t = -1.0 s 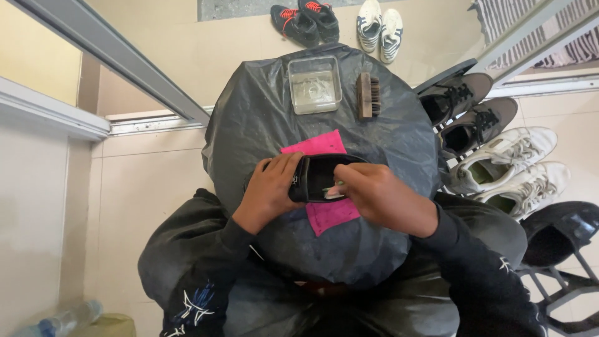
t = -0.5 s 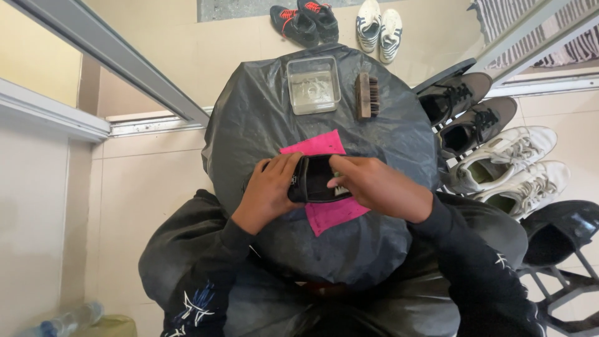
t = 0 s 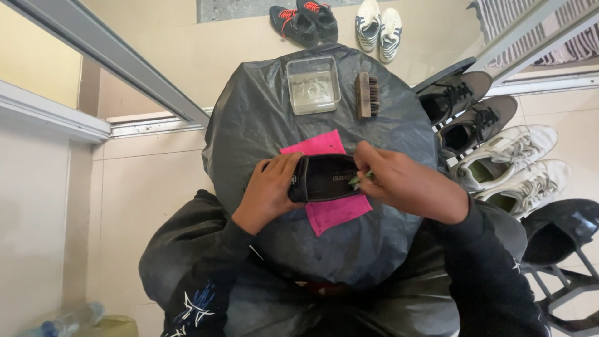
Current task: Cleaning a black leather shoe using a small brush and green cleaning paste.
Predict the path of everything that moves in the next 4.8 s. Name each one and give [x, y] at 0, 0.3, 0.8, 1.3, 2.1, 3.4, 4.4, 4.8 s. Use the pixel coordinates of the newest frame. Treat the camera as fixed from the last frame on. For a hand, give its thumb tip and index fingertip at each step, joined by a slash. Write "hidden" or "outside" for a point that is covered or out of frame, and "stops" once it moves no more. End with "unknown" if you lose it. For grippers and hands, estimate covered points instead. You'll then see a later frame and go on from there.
green toothbrush with white bristles: [361, 178] [362, 175] [358, 171] [354, 168] [351, 157] [330, 159] [327, 164] [358, 149]
right hand: [364, 180]/[363, 171] [358, 177]/[363, 162] [355, 168]/[353, 167] [360, 157]/[344, 154] [366, 151]/[360, 165] [339, 159]/[352, 158] [333, 165]/[344, 162] [375, 144]/[389, 143]

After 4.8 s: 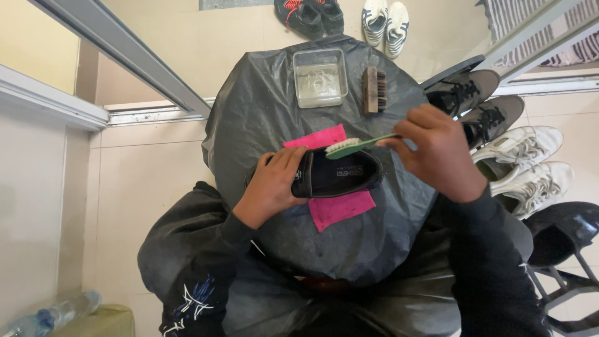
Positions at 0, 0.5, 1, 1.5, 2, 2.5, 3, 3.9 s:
green toothbrush with white bristles: [365, 144] [363, 154] [351, 163] [361, 160] [355, 171] [348, 157] [361, 149] [376, 122]
right hand: [383, 140]/[397, 139] [381, 154]/[385, 150] [358, 166]/[365, 165] [375, 166]/[381, 170] [364, 175]/[371, 175] [359, 155]/[372, 158] [374, 160]/[384, 154] [391, 149]/[392, 149]

